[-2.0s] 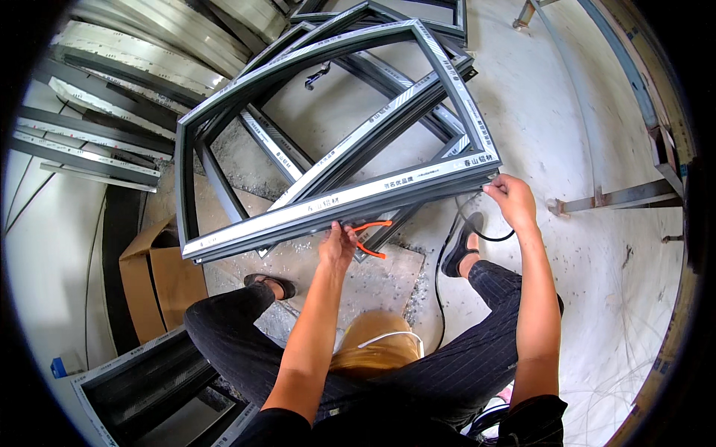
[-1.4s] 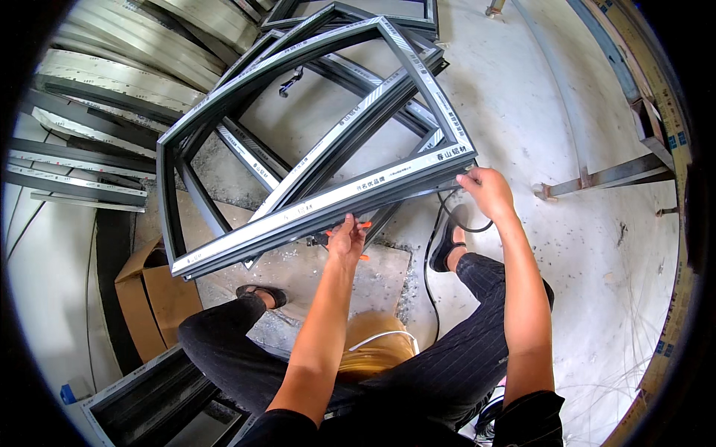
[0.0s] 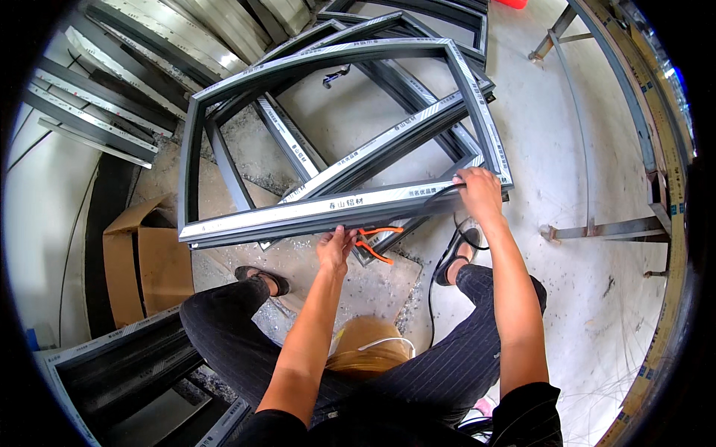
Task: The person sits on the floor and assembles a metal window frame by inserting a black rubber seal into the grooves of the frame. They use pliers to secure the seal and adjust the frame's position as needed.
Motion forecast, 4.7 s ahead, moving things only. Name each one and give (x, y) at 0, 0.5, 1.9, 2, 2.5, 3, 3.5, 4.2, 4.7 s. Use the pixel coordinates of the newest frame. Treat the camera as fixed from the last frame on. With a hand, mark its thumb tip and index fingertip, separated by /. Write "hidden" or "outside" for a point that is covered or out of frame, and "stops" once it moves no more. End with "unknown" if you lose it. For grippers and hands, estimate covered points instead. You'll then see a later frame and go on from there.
gray metal window frame: (341, 134) (341, 132) (324, 149) (327, 150) (322, 150) (342, 139) (318, 162) stops
black rubber seal strip: (439, 194) (429, 195) (382, 250) (371, 256) (343, 281) (300, 248) (344, 327) (379, 263) (329, 281)
left hand: (340, 224)/(341, 228) (349, 219)/(349, 223) (258, 207)/(249, 196) (245, 196)/(237, 186) (284, 243)/(285, 247) (320, 252)/(322, 244) (314, 305)/(326, 307) (172, 257)/(187, 251) (365, 296)/(376, 308)
right hand: (461, 184)/(462, 178) (461, 181)/(459, 173) (429, 251)/(435, 236) (409, 267)/(417, 248) (367, 289)/(362, 280) (380, 341)/(381, 331) (371, 361)/(373, 340) (562, 259)/(561, 249) (371, 346)/(374, 306)

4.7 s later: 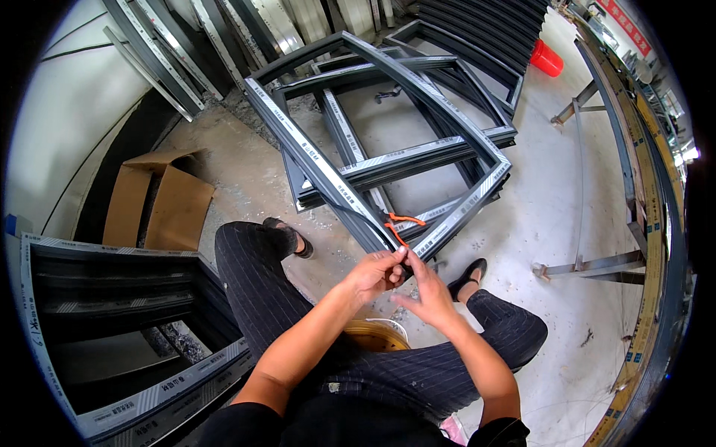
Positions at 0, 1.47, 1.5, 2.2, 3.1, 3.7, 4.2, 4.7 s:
gray metal window frame: (378, 143) (380, 156) (380, 155) (382, 156) (384, 155) (384, 158) (377, 156) (384, 161)
black rubber seal strip: (375, 229) (394, 295) (393, 295) (394, 292) (394, 289) (395, 290) (390, 306) (400, 312)
left hand: (402, 248)/(406, 262) (320, 202)/(326, 208) (321, 203)/(327, 208) (341, 229)/(341, 232) (369, 258)/(367, 264) (360, 247)/(359, 254) (323, 219)/(330, 227) (331, 244)/(342, 252)
right hand: (396, 295)/(408, 256) (408, 305)/(413, 307) (409, 305)/(413, 306) (407, 302)/(411, 303) (406, 300)/(411, 303) (406, 301)/(412, 303) (427, 262)/(431, 262) (423, 242)/(433, 248)

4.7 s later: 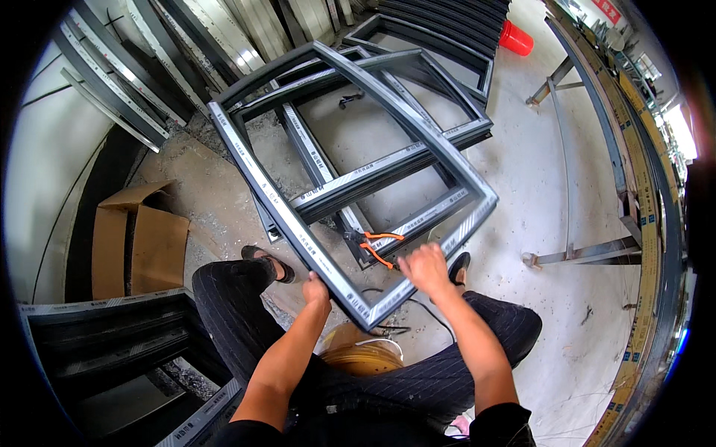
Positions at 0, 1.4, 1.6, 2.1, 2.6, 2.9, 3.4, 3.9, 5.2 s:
gray metal window frame: (352, 179) (396, 160) stops
black rubber seal strip: (389, 329) (347, 337) (348, 339) (349, 339) (350, 337) (352, 336) (350, 334) (350, 334) (358, 325)
orange-handled pliers: (373, 244) (388, 235) (375, 211) (378, 313) (368, 306) (360, 303) (362, 300) (361, 301) (385, 221)
left hand: (311, 270)/(323, 275) (331, 302)/(336, 306) (335, 302)/(342, 309) (337, 297)/(344, 305) (340, 297)/(346, 302) (339, 297)/(343, 302) (338, 299)/(338, 298) (340, 300)/(338, 298) (336, 292)/(341, 295)
right hand: (403, 261)/(414, 266) (375, 249)/(374, 232) (382, 223)/(387, 210) (373, 322)/(367, 310) (372, 319)/(375, 308) (364, 314)/(365, 301) (364, 313)/(364, 297) (363, 310)/(365, 301) (378, 235)/(372, 227)

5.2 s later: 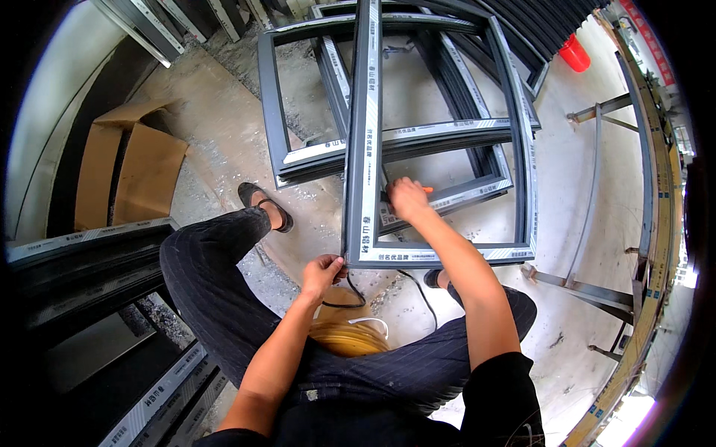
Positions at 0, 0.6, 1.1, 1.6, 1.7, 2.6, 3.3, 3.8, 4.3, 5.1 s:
gray metal window frame: (443, 134) (443, 134) (444, 140) (450, 152) (455, 152) (448, 141) stops
black rubber seal strip: (356, 299) (351, 305) (357, 300) (356, 294) (357, 294) (356, 296) (349, 284) (363, 297) stops
orange-handled pliers: (409, 192) (394, 205) (401, 211) stops
left hand: (341, 259)/(344, 263) (343, 251)/(344, 258) (341, 247)/(340, 253) (335, 244)/(337, 248) (337, 245)/(339, 249) (343, 249)/(344, 252) (342, 237)/(343, 244) (343, 260)/(343, 262) (348, 261)/(343, 264) (348, 257)/(347, 264)
right hand: (398, 205)/(394, 195) (392, 210)/(397, 198) (492, 444)/(471, 434) unknown

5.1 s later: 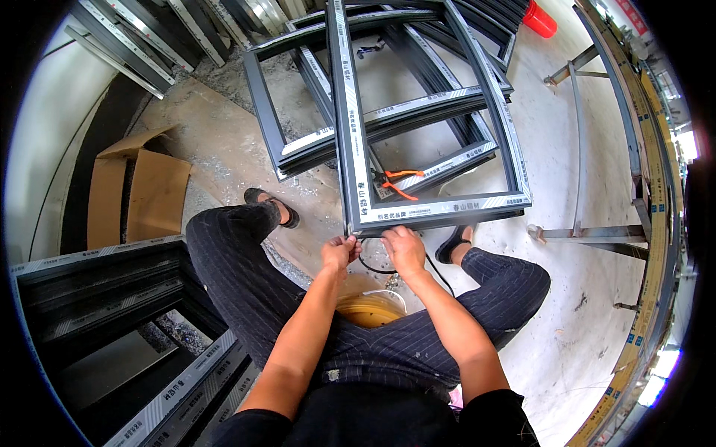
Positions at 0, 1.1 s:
gray metal window frame: (425, 115) (402, 110)
black rubber seal strip: (374, 268) (396, 232)
left hand: (354, 235)/(353, 242) (295, 209)/(301, 215)
right hand: (385, 241)/(386, 236) (424, 242)/(426, 238)

